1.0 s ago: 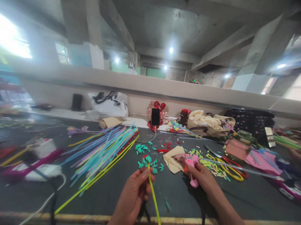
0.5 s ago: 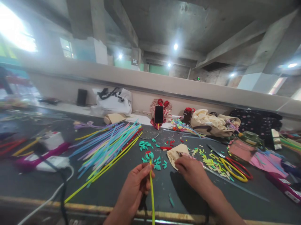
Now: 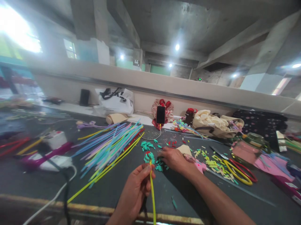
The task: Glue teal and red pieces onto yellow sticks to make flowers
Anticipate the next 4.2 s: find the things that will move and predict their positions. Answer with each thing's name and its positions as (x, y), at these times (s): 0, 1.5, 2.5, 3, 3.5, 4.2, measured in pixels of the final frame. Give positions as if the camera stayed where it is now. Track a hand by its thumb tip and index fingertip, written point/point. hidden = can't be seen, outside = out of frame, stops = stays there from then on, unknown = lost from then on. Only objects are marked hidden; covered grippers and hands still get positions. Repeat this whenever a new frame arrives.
left hand: (151, 166)/(152, 169) (154, 166)/(155, 177) (157, 165)/(156, 178) stops
right hand: (163, 158)/(161, 159) (158, 167)/(159, 174) (162, 162)/(161, 165) (162, 161)/(161, 165) (161, 161)/(160, 165) (164, 162)/(162, 163)

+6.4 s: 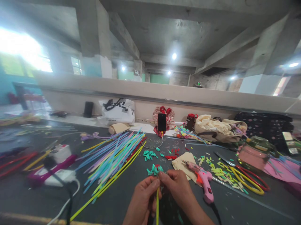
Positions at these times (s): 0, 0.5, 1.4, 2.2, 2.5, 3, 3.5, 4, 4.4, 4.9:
yellow stick with teal and red flower: (158, 197) (158, 196) (155, 195) (161, 198) (161, 198) (163, 203) (157, 202) (159, 201) (160, 200) (161, 202)
left hand: (159, 178)/(158, 192) (160, 180)/(158, 192) (157, 180)/(159, 185) (162, 184)/(160, 191) (163, 182)/(161, 189) (161, 182)/(159, 191) (157, 179)/(157, 191) (158, 180)/(158, 191) stops
right hand: (159, 174)/(164, 190) (159, 173)/(165, 189) (174, 178)/(181, 189) (183, 185)/(187, 202) (179, 187)/(173, 189) (184, 177)/(178, 176) (171, 172)/(169, 176) (171, 171)/(166, 172) (168, 175)/(165, 175) (164, 182)/(162, 182)

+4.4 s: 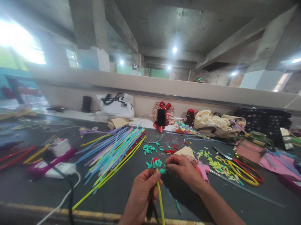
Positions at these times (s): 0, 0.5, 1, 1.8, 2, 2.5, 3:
yellow stick with teal and red flower: (159, 191) (160, 193) (160, 193) (160, 194) (159, 192) (187, 193) (190, 190)
left hand: (158, 172)/(159, 182) (159, 172)/(160, 182) (157, 169)/(158, 179) (162, 176)/(161, 187) (160, 172)/(160, 184) (186, 172)/(185, 174) (194, 169)/(191, 171)
right hand: (167, 168)/(165, 168) (163, 174)/(162, 174) (168, 167)/(168, 171) (162, 175)/(164, 179) (175, 169)/(176, 180) (201, 173)/(206, 184) (210, 174)/(211, 182)

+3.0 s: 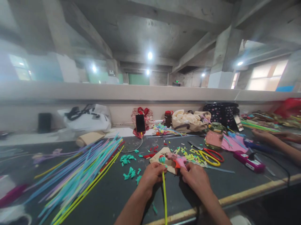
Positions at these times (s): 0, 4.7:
yellow stick with teal and red flower: (165, 189) (155, 186)
left hand: (167, 167)/(166, 170) (153, 167)/(153, 174)

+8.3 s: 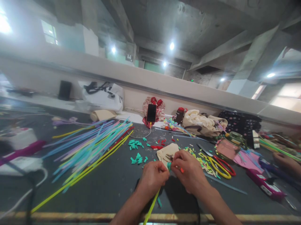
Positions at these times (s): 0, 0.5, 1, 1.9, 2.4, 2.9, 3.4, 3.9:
yellow stick with teal and red flower: (156, 196) (157, 193) (156, 194) (162, 182) (167, 179) (164, 180) (162, 181) (150, 178)
left hand: (165, 174)/(167, 178) (166, 173)/(166, 176) (166, 174)/(166, 177) (167, 163)/(164, 168) (161, 155)/(157, 159) (166, 161)/(163, 163) (167, 163)/(164, 164) (154, 158)/(150, 163)
right hand: (173, 166)/(172, 170) (181, 165)/(174, 161) (173, 167)/(169, 167) (162, 174)/(160, 182) (165, 170)/(167, 178) (162, 169)/(166, 179) (161, 173)/(165, 182) unknown

